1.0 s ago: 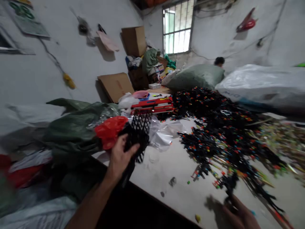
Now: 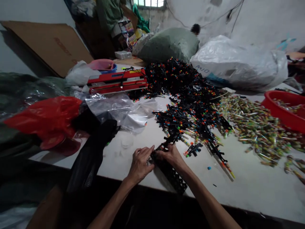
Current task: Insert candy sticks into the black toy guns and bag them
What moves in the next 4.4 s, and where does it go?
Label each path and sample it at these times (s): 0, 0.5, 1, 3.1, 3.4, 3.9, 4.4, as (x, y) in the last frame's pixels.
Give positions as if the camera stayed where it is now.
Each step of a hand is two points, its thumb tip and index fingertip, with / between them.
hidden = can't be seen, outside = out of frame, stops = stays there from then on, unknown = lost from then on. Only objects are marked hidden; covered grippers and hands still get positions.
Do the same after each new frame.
black perforated plastic rack: (171, 173) (171, 176) (172, 168) (178, 179) (186, 172) (188, 168) (187, 174)
black toy gun: (170, 141) (150, 151) (152, 147) (155, 147) hidden hidden hidden
left hand: (151, 163)/(155, 146) (151, 161)/(154, 152) (154, 153)/(156, 150) (156, 148)/(156, 142) (178, 143)/(182, 141) (173, 140)/(174, 140) (175, 138)/(178, 136)
right hand: (156, 152)/(158, 152) (166, 152)/(160, 149) (196, 149)/(193, 148) (165, 154)/(164, 152) (188, 130)/(186, 131) (191, 119)/(188, 119) (184, 151)/(181, 150)

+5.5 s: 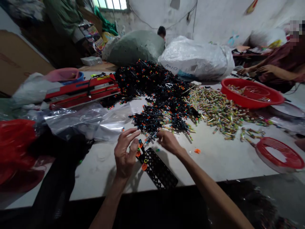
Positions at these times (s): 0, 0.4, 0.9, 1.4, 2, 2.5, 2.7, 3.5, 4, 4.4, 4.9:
black perforated plastic rack: (159, 169) (161, 168) (161, 170) (156, 170) (155, 171) (153, 169) (153, 171) (152, 161) (155, 168) stops
black toy gun: (152, 137) (156, 144) (156, 146) hidden hidden hidden hidden hidden hidden hidden hidden
black toy gun: hidden hidden hidden hidden (159, 139) (138, 143) hidden hidden hidden hidden hidden
black toy gun: hidden hidden hidden hidden hidden hidden (152, 130) (149, 163) (141, 168) (141, 169) hidden
black toy gun: hidden hidden hidden hidden hidden hidden hidden hidden (151, 136) (157, 142) (143, 155)
left hand: (138, 140)/(142, 134) (144, 147)/(151, 144) (144, 149)/(150, 144) (143, 152)/(149, 146) (138, 156)/(144, 145) (139, 155)/(145, 141) stops
right hand: (157, 144)/(156, 142) (162, 154)/(163, 151) (148, 156)/(148, 155) (166, 128)/(160, 127) (149, 150)/(149, 147) unknown

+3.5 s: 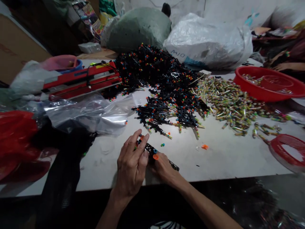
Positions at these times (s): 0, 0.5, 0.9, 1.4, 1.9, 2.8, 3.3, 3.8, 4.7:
black perforated plastic rack: (160, 159) (162, 166) (163, 166) (164, 167) (163, 163) (164, 161) (162, 160) (165, 153) (165, 160)
black toy gun: (153, 156) (147, 166) (147, 167) hidden hidden hidden hidden hidden hidden
black toy gun: hidden (156, 130) (163, 136) (148, 149) hidden hidden hidden hidden hidden
black toy gun: hidden hidden hidden hidden hidden (160, 121) (169, 143) (152, 172) hidden
left hand: (146, 151)/(150, 134) (145, 151)/(150, 133) (144, 151)/(150, 134) (145, 151)/(151, 135) (144, 150)/(151, 135) (147, 149)/(153, 133) (147, 151)/(154, 135) (157, 156)/(154, 133) (152, 155)/(159, 135)
right hand: (148, 164)/(145, 162) (170, 135)/(168, 134) (151, 151)/(154, 148) (151, 149)/(149, 146) (156, 141)/(156, 138) (164, 131)/(161, 129) (158, 158)/(158, 155) (156, 165)/(154, 163) (152, 155)/(151, 154)

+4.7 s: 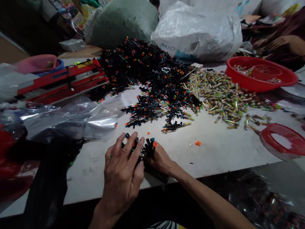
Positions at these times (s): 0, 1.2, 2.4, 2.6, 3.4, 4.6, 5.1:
black perforated plastic rack: (152, 167) (153, 166) (147, 154) (148, 151) (155, 160) stops
black toy gun: hidden hidden (160, 144) (159, 156) hidden hidden hidden
black toy gun: hidden hidden hidden hidden (177, 118) (143, 149) hidden
black toy gun: hidden hidden hidden hidden hidden (183, 122) (185, 116)
left hand: (139, 161)/(144, 140) (138, 159)/(144, 139) (139, 152)/(145, 134) (145, 153)/(145, 134) (142, 151)/(144, 133) (142, 151)/(146, 134) (142, 148)/(147, 146)
right hand: (144, 158)/(142, 156) (144, 148)/(143, 146) (148, 159)/(149, 156) (147, 165)/(146, 165) (184, 124)/(187, 125) (154, 149)/(151, 142) (172, 134)/(172, 132)

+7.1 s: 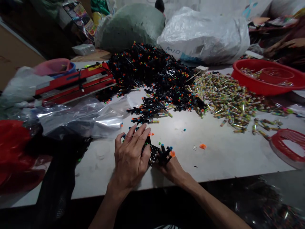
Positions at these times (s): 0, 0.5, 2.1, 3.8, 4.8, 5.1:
black toy gun: (165, 155) (152, 162) hidden hidden hidden hidden
black toy gun: hidden hidden hidden hidden (167, 150) (154, 161)
right hand: (153, 165)/(152, 161) (166, 108)/(166, 106) unknown

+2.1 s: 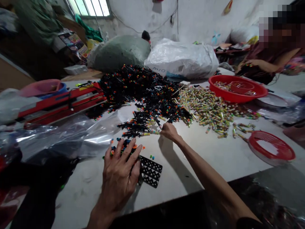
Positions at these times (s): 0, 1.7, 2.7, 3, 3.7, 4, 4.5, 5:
black perforated plastic rack: (146, 170) (146, 168) (143, 166) (140, 165) (141, 168) (137, 166) (138, 170) (142, 166)
black toy gun: hidden hidden (159, 162) (145, 175) (137, 179) stops
black toy gun: hidden hidden hidden hidden (153, 147) (134, 164) (133, 163) (131, 161)
black toy gun: hidden hidden hidden hidden hidden hidden (145, 130) (145, 147)
left hand: (137, 162)/(143, 145) (136, 162)/(141, 143) (137, 160)/(139, 141) (138, 161)/(135, 143) (130, 161)/(132, 143) (135, 163)/(133, 144) stops

